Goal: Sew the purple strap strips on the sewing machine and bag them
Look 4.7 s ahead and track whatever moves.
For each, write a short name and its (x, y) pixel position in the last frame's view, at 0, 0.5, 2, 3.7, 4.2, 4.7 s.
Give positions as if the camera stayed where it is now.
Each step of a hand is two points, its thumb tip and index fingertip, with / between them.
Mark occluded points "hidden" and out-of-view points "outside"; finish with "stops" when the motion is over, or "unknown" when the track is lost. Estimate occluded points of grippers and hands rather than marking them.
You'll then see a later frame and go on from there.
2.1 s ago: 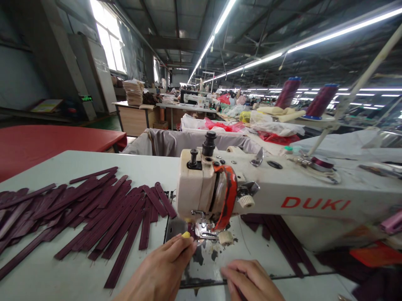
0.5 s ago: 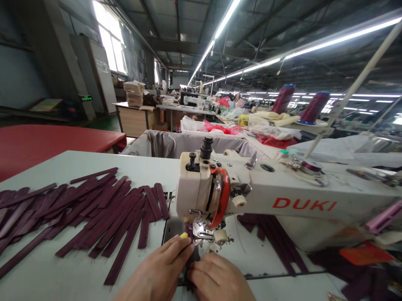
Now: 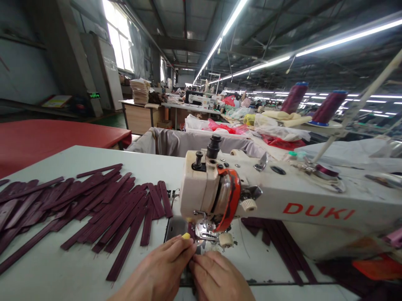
purple strap strip: (192, 234) (193, 229) (160, 207) stops
purple strap strip: hidden hidden (196, 265) (191, 229) (188, 247) (185, 264)
small yellow-handled tool: (186, 237) (186, 234) (182, 242) (186, 236) (176, 261) (166, 288)
left hand: (177, 270)/(200, 251) (175, 271)/(201, 251) (169, 277)/(198, 254) (175, 266)/(202, 251) unknown
right hand: (202, 270)/(188, 266) (260, 249)/(247, 240) (197, 284)/(187, 288) unknown

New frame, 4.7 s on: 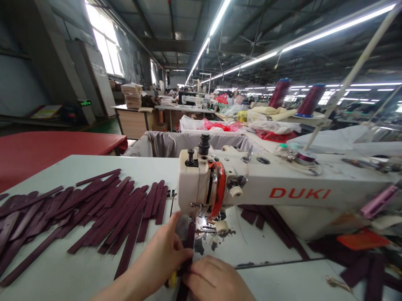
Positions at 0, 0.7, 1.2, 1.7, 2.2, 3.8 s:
purple strap strip: (188, 255) (194, 248) (192, 238) (191, 226) (192, 223) (160, 209)
small yellow-handled tool: (172, 279) (187, 230) (187, 231) (187, 230) (188, 230) hidden
left hand: (184, 251)/(185, 221) (179, 262)/(202, 245) (178, 262)/(203, 247) (177, 260)/(199, 247) (178, 258)/(198, 243) (167, 259)/(190, 243)

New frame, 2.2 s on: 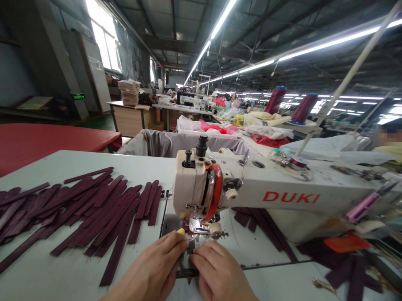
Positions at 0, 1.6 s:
purple strap strip: (186, 225) (153, 210)
left hand: (170, 260)/(191, 246) (158, 262)/(183, 245)

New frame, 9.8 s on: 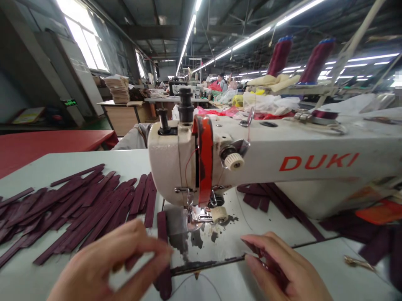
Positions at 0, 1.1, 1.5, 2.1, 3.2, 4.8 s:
dark thread snips: hidden hidden hidden (227, 230) (234, 271) hidden

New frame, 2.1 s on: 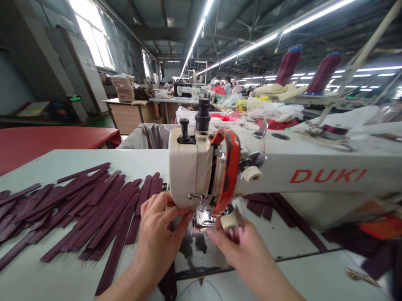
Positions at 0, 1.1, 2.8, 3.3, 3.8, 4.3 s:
dark thread snips: (234, 236) (241, 278) hidden (231, 222) stops
left hand: (186, 209)/(191, 214) (187, 246)/(194, 268) (186, 219)/(189, 229) (185, 222)/(190, 229) (185, 221)/(194, 227) (186, 220)/(197, 225)
right hand: (212, 231)/(212, 228) (208, 252)/(207, 262) unknown

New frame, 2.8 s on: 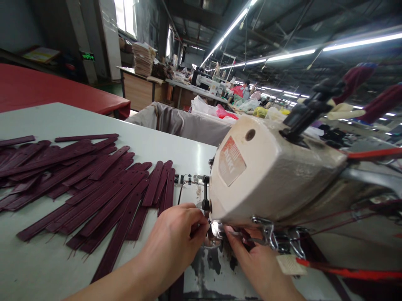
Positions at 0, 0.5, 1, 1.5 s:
left hand: (197, 224)/(201, 237) (195, 227)/(202, 237) (197, 226)/(208, 237) (197, 225)/(210, 234)

